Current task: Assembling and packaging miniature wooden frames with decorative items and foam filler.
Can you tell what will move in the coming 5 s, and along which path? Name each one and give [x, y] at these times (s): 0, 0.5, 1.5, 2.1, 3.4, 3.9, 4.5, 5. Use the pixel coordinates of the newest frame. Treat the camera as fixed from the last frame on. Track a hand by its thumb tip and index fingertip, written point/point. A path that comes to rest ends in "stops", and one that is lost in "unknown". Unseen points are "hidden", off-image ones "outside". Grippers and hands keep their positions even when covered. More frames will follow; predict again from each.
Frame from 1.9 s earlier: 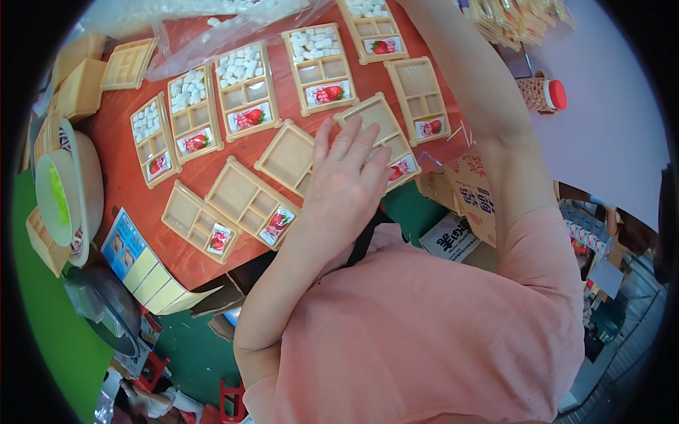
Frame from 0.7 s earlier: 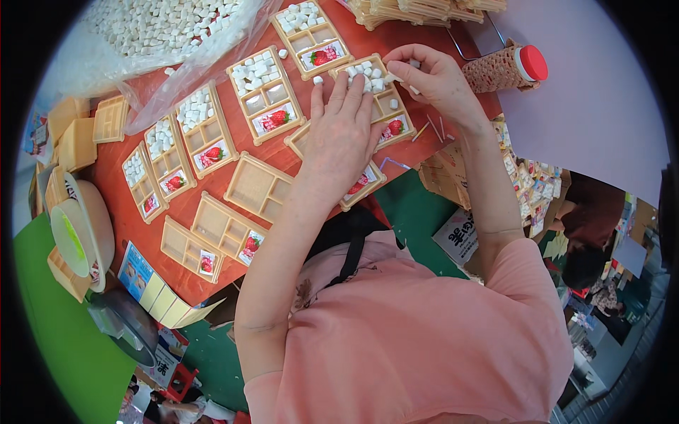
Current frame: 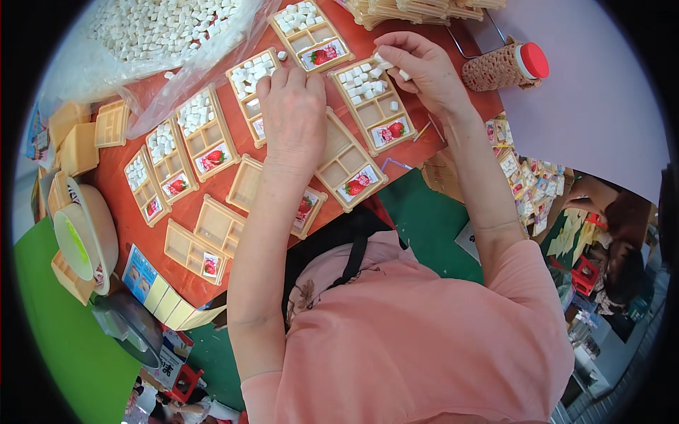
single white foam piece: [324, 100] [331, 121] [335, 138] [335, 138] [335, 138] hidden hidden hidden
left hand: [316, 92]/[315, 86] [322, 127]/[321, 121] [345, 64]/[342, 60] [371, 114]/[372, 102] [367, 209]/[362, 184] [359, 206]/[360, 180] [357, 206]/[349, 184] [361, 213]/[357, 188]
right hand: [382, 48]/[376, 42] [409, 53]/[393, 51] [414, 71]/[405, 66] [395, 103]/[397, 96] [369, 68]/[373, 60] [316, 146]/[307, 140] [301, 112]/[299, 104] [198, 31]/[198, 26]

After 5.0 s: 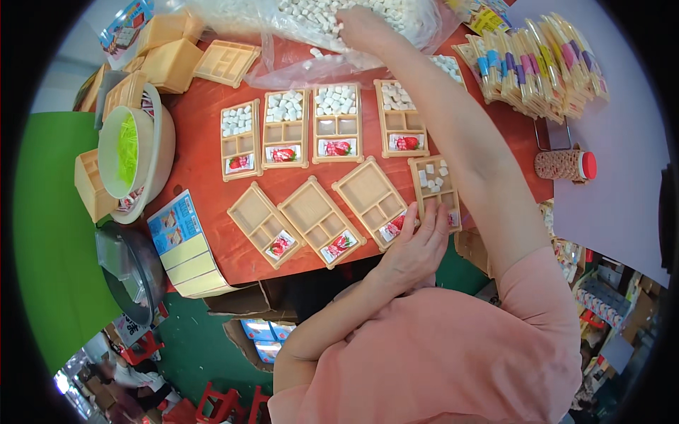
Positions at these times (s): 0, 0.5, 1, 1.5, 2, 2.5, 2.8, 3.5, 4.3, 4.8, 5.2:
handful of white foam pieces: hidden hidden hidden hidden hidden hidden hidden hidden [370, 170] [379, 182] [371, 182]
left hand: [437, 244]/[441, 223] [432, 243]/[435, 221] [432, 235]/[432, 214] [439, 207]/[433, 181] [442, 211]/[435, 182] [440, 225]/[433, 195] [438, 235]/[431, 201] [403, 258]/[400, 235] [385, 254]/[391, 236] stops
right hand: [342, 28]/[341, 23] [384, 28]/[382, 24] [435, 173]/[435, 162] [436, 170]/[441, 163] [446, 178]/[451, 173] [442, 146]/[445, 142] [378, 51]/[381, 48] [345, 15]/[341, 15] [377, 185]/[364, 175] [404, 176]/[396, 165] [384, 187]/[382, 178]

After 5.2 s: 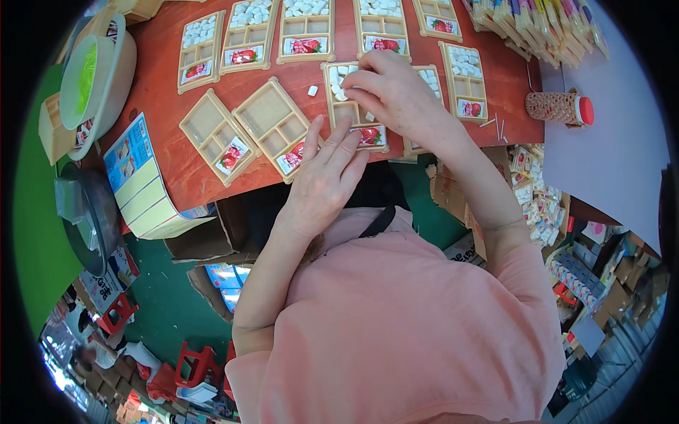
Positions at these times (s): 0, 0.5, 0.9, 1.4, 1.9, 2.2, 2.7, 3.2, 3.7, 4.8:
wooden compartment tray with strawberry packet: [276, 127] [276, 127] [276, 127] [276, 127] [276, 127] [276, 127] [276, 127] [276, 127] [274, 127] [302, 110]
left hand: [355, 167]/[362, 150] [351, 161]/[357, 144] [307, 101]/[310, 95] [350, 100]/[356, 90] [398, 92]/[400, 84] [384, 99]/[391, 78] [378, 162]/[376, 135] [370, 153]/[362, 124] [353, 162]/[332, 131] [309, 175]/[310, 154]
right hand: [357, 94]/[355, 85] [379, 103]/[380, 94] [374, 115]/[376, 110] [423, 72]/[427, 69] [438, 89]/[435, 80] [427, 101]/[417, 82] [446, 114]/[434, 86] outside outside outside

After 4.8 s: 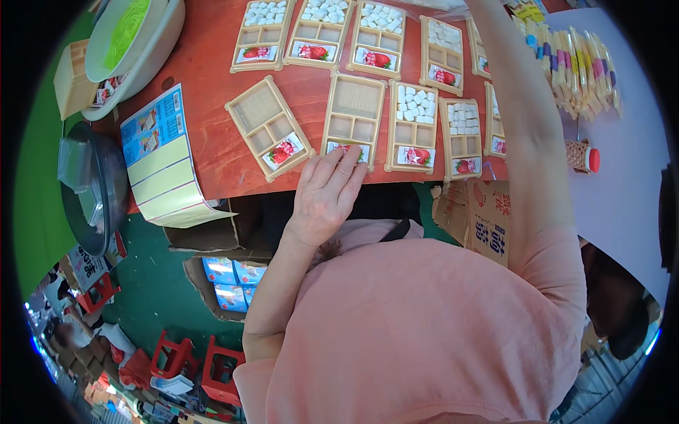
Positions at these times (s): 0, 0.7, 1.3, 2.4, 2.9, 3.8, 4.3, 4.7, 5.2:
handful of white foam pieces: hidden hidden hidden hidden hidden [294, 15] [253, 103] [261, 99] [262, 103]
left hand: [353, 184]/[358, 164] [357, 169]/[361, 159] [358, 168]/[360, 159] [358, 171]/[359, 161] [357, 168]/[359, 157] [309, 156]/[279, 137] [305, 158]/[276, 136] [306, 156]/[277, 136] [303, 155]/[271, 134]
right hand: outside [350, 98]/[337, 86] [385, 96]/[386, 88] [374, 17]/[373, 9] outside [276, 26]/[278, 19] [259, 109]/[238, 100] [272, 91]/[266, 85] [253, 94]/[255, 85]

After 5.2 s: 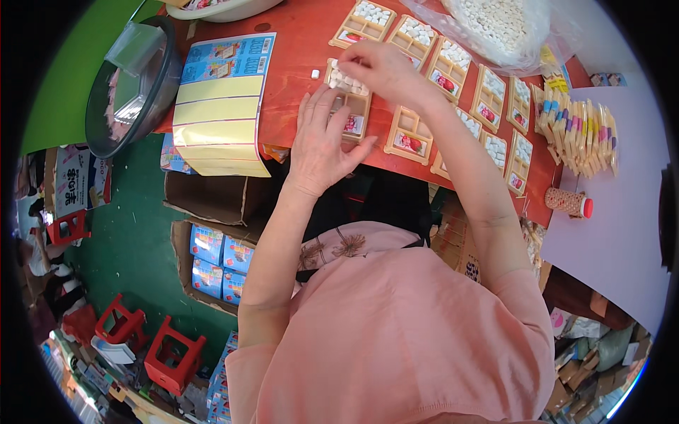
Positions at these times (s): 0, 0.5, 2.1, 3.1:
handful of white foam pieces: [346, 79] [348, 77] [343, 72] [333, 75]
left hand: [365, 136]/[349, 106] [317, 74]/[317, 65] [344, 82]/[334, 81] [324, 67]/[317, 61]
right hand: [345, 68]/[345, 63] [358, 68]/[358, 59] [351, 76]/[352, 69] [380, 111]/[368, 106]

